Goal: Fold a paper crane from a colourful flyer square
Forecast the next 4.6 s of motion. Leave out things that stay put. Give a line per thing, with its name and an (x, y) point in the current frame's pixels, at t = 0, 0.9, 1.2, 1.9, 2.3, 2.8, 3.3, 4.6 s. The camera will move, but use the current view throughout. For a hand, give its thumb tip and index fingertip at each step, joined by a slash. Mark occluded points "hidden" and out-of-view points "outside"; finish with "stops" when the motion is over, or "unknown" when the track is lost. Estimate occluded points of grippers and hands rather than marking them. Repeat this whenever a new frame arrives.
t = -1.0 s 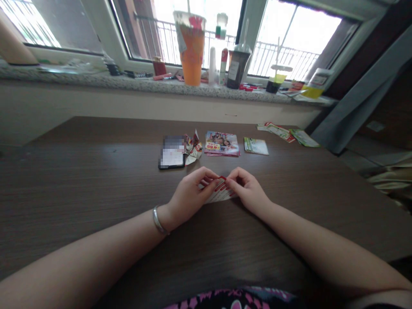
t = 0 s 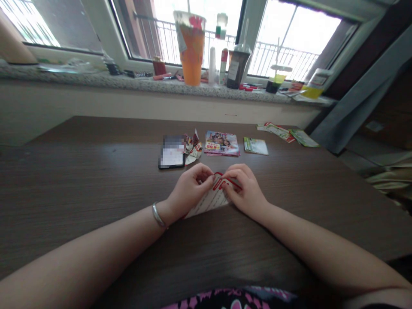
colourful flyer square: (213, 196) (205, 194) (204, 194) (203, 192) (206, 191) (215, 195) (219, 189) (222, 180)
left hand: (215, 178)/(212, 180) (206, 178)/(206, 180) (205, 178)/(204, 180) (206, 177)/(205, 180) (208, 176)/(205, 181) (216, 180)/(214, 185) (214, 178)/(214, 178) (212, 192)/(224, 191)
right hand: (224, 184)/(223, 181) (216, 198)/(210, 200) (217, 201)/(209, 203) (217, 202)/(210, 199) (218, 196)/(211, 190) (223, 180)/(224, 184) (223, 177)/(225, 178) (230, 173)/(229, 168)

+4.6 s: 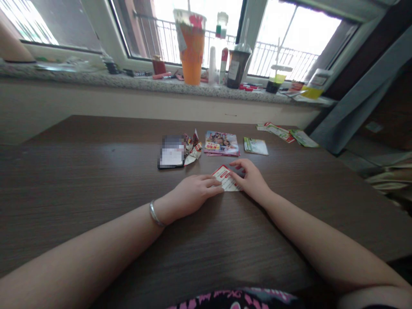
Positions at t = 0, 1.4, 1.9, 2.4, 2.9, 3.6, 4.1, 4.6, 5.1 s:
colourful flyer square: (223, 180) (217, 171) (217, 171) (216, 171) (217, 169) (227, 189) (223, 186) (220, 181) (221, 180)
left hand: (212, 192)/(225, 191) (199, 190)/(202, 190) unknown
right hand: (231, 173)/(230, 168) (242, 180)/(240, 183) (250, 178)/(247, 181) (248, 177)/(249, 181) (243, 180)/(243, 178) (232, 186)/(229, 169) (229, 209)/(221, 176) (229, 196)/(221, 181) (237, 181)/(228, 170)

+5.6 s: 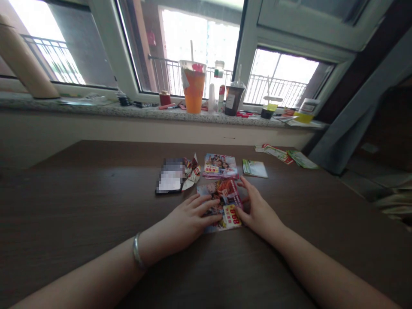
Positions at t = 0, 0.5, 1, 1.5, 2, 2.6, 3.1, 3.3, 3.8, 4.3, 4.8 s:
colourful flyer square: (220, 205) (216, 208) (218, 210) (218, 219) (218, 220) (218, 212) (220, 226) (224, 232) (226, 232) (224, 232) (221, 232)
left hand: (203, 223)/(223, 217) (210, 243)/(218, 218) (213, 241)/(219, 208) (213, 242)/(220, 209) (209, 246)/(217, 208) (211, 235)/(220, 211) (210, 235)/(218, 216) (210, 239)/(220, 219) (208, 237)/(220, 214) (209, 232)/(222, 214) (209, 232)/(220, 220)
right hand: (239, 208)/(240, 177) (236, 216)/(222, 207) (231, 230)/(220, 213) (233, 263)/(217, 224) (228, 249)/(219, 228) (231, 226)/(221, 228) (236, 222)/(233, 228) (237, 219)/(239, 228) (232, 216)/(235, 221) (228, 211)/(228, 211) (226, 222)/(221, 219)

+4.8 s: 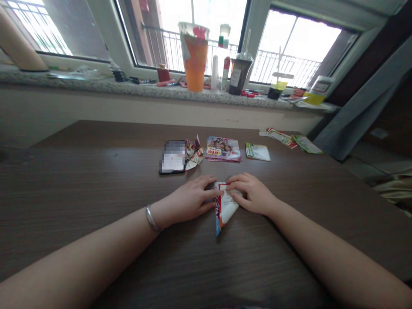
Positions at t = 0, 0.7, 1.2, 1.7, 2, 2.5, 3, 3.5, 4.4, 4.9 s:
colourful flyer square: (226, 204) (223, 202) (218, 207) (216, 210) (217, 211) (218, 213) (221, 215) (218, 207) (222, 188) (222, 185)
left hand: (215, 204)/(225, 194) (211, 194)/(216, 178) (213, 192)/(208, 185) (212, 192)/(207, 188) (210, 191)/(208, 189) (214, 198)/(207, 191) (212, 195)/(209, 194) (217, 186)/(215, 182) (218, 183)/(219, 184) (214, 180)/(215, 179)
right hand: (232, 195)/(226, 193) (229, 201)/(219, 188) (223, 209)/(213, 193) (222, 210)/(212, 192) (222, 208)/(214, 191) (221, 205)/(214, 192) (220, 204)/(215, 191) (227, 189)/(226, 189) (230, 183)/(228, 184) (231, 183)/(231, 184)

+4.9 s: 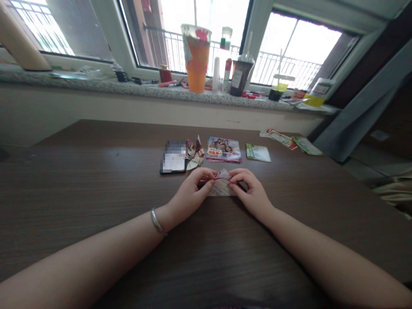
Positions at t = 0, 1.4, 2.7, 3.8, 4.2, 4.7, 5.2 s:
colourful flyer square: (222, 186) (218, 192) (219, 200) (220, 204) (219, 208) (215, 203) (216, 202)
left hand: (214, 181)/(215, 181) (213, 181)/(219, 171) (222, 187)/(223, 186) (224, 188)/(222, 190) (226, 192)/(221, 190) (219, 181)/(214, 187) (222, 186)/(218, 189)
right hand: (231, 185)/(231, 185) (228, 190)/(225, 192) (229, 186)/(229, 187) stops

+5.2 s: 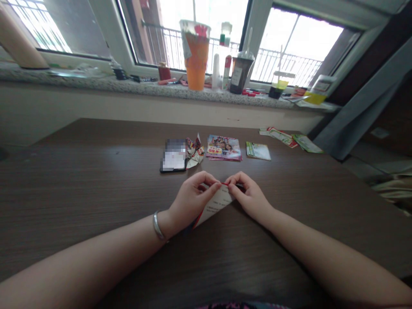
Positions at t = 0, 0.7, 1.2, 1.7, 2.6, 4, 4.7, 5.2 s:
colourful flyer square: (216, 201) (217, 200) (225, 184) (223, 187) (224, 196) (212, 189) (217, 195) (224, 195)
left hand: (221, 185)/(217, 188) (220, 183)/(217, 186) (216, 185)/(220, 175) (214, 181)/(215, 178) (217, 190)/(219, 191) (209, 172)/(206, 178) (211, 180)/(208, 183) (214, 181)/(210, 185)
right hand: (228, 186)/(231, 188) (228, 186)/(228, 187) (237, 179)/(238, 181) (232, 182)/(237, 185) (229, 188)/(232, 192) (234, 178)/(237, 178) (236, 174)/(242, 168) (232, 177)/(241, 160)

